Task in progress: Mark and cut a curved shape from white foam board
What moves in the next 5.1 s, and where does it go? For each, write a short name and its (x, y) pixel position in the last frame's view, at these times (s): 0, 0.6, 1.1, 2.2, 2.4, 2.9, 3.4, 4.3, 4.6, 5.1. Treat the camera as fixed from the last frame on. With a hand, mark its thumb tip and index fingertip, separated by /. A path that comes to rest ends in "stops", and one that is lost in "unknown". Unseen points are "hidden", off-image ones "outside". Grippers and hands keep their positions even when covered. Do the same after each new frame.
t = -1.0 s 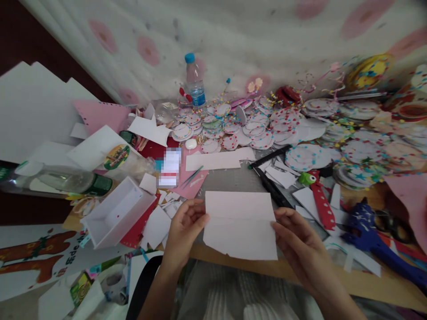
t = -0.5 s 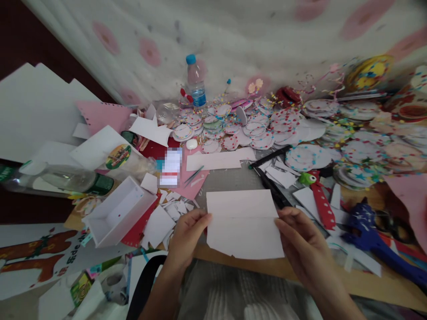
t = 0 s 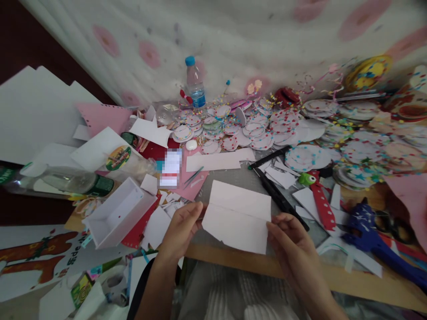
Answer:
white foam board piece: (238, 217) (234, 248) (235, 248) (221, 222) (219, 218) (225, 218) (239, 222) (234, 233) (234, 233) (235, 238)
black utility knife: (280, 199) (280, 199) (280, 199) (280, 199) (280, 199) (293, 200) (281, 220) (261, 204) (262, 201) (265, 243)
left hand: (204, 204)/(212, 212) (231, 226)/(227, 221) (237, 226)/(225, 229) unknown
right hand: (269, 223)/(278, 221) (240, 236)/(235, 233) (236, 233)/(236, 235) (280, 213)/(275, 211) (289, 212)/(286, 206) (289, 210)/(284, 200) (271, 230)/(266, 228) (253, 215)/(257, 218) (260, 218)/(262, 219) (269, 274)/(266, 261)

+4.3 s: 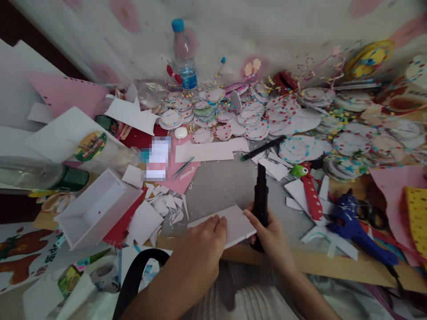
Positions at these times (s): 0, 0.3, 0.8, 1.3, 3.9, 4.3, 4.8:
black utility knife: (260, 206) (264, 205) (263, 248) (259, 248) (249, 251) (250, 252) (247, 247)
left hand: (207, 243)/(227, 221) (205, 244)/(226, 221) (206, 253)/(225, 225) (210, 252)/(226, 225) (207, 248)/(224, 223) stops
right hand: (246, 210)/(249, 212) (252, 212)/(253, 213) (258, 266)/(256, 253) (255, 263)/(255, 245) (252, 252)/(251, 252) (250, 255)/(252, 251) (254, 257)/(249, 251)

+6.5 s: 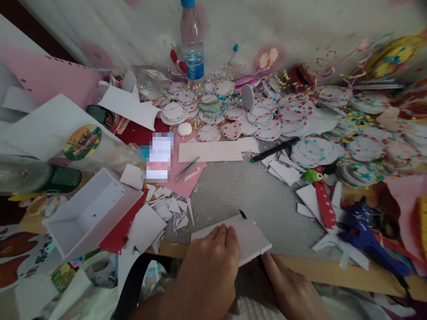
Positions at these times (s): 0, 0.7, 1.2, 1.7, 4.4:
white foam board piece: (236, 241) (236, 237) (225, 213) (205, 195) (138, 288)
black utility knife: (262, 263) (255, 255) (252, 248) (260, 253) (222, 232)
left hand: (219, 258)/(234, 228) (217, 251)/(234, 230) (217, 218)/(215, 223) (205, 196)/(206, 185) outside/(147, 222)
right hand: (282, 276)/(267, 240) (266, 269)/(259, 240) (257, 260)/(255, 232) (262, 258)/(252, 232) (208, 232)/(206, 220)

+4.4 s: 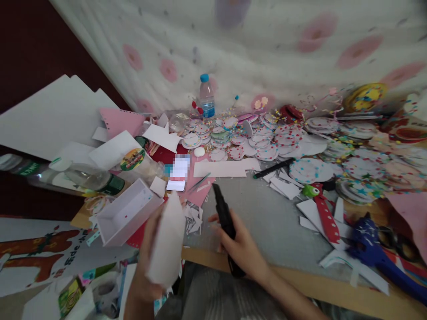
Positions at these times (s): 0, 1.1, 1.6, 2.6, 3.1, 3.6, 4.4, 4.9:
white foam board piece: (167, 242) (241, 229) (239, 230) (244, 221) (245, 207) (248, 211) (246, 227) (253, 234)
black utility knife: (227, 228) (291, 241) (287, 249) (293, 245) (277, 235) (301, 227) (295, 229) (294, 229)
left hand: (181, 267)/(174, 205) (231, 247)/(246, 223) (232, 256)/(249, 232) (246, 253)/(267, 248) (235, 232)/(242, 241) (231, 226)/(230, 229) (211, 223)/(220, 215) (225, 216)/(224, 231)
right hand: (215, 224)/(214, 218) (286, 251)/(278, 227) (291, 262)/(278, 227) (285, 226)/(272, 230) (261, 226)/(269, 232) (286, 217)/(286, 216) (274, 225)/(279, 216) (277, 217)/(279, 216)

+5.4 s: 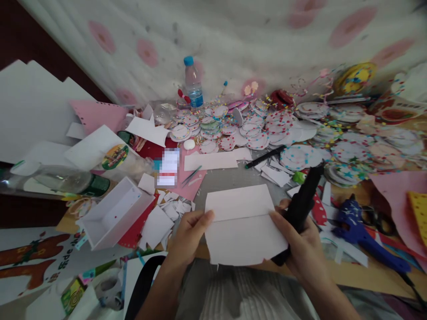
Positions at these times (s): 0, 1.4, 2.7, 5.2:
white foam board piece: (244, 227) (233, 210) (226, 203) (226, 203)
black utility knife: (299, 212) (286, 212) (265, 185) (265, 185)
black marker pen with green end: (266, 156) (266, 156) (252, 154) (253, 294)
left hand: (211, 212)/(211, 231) (231, 233)/(216, 193) (170, 221)/(180, 224) unknown
right hand: (273, 211)/(279, 208) (273, 212)/(274, 198) (258, 152)/(255, 153) (279, 279)/(278, 296)

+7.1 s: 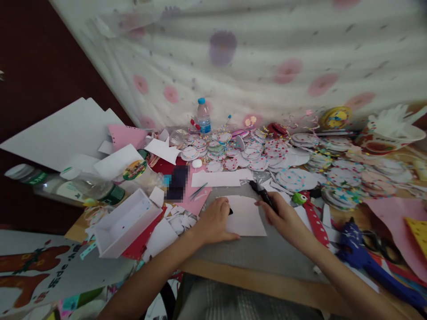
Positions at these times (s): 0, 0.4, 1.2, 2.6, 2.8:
white foam board piece: (242, 216) (242, 214) (236, 210) stops
black marker pen with green end: (268, 200) (271, 203) (259, 198) (256, 196) (254, 197)
black pen cap: (230, 211) (226, 186) (207, 174) (211, 186) (211, 185)
left hand: (240, 241)/(234, 211) (237, 199)/(231, 190) (216, 175)/(210, 182) (218, 181)/(213, 187) (218, 180)/(212, 186)
right hand: (261, 203)/(261, 199) (270, 189)/(262, 183) (237, 187)/(242, 191) (238, 187)/(244, 195) (237, 188)/(244, 195)

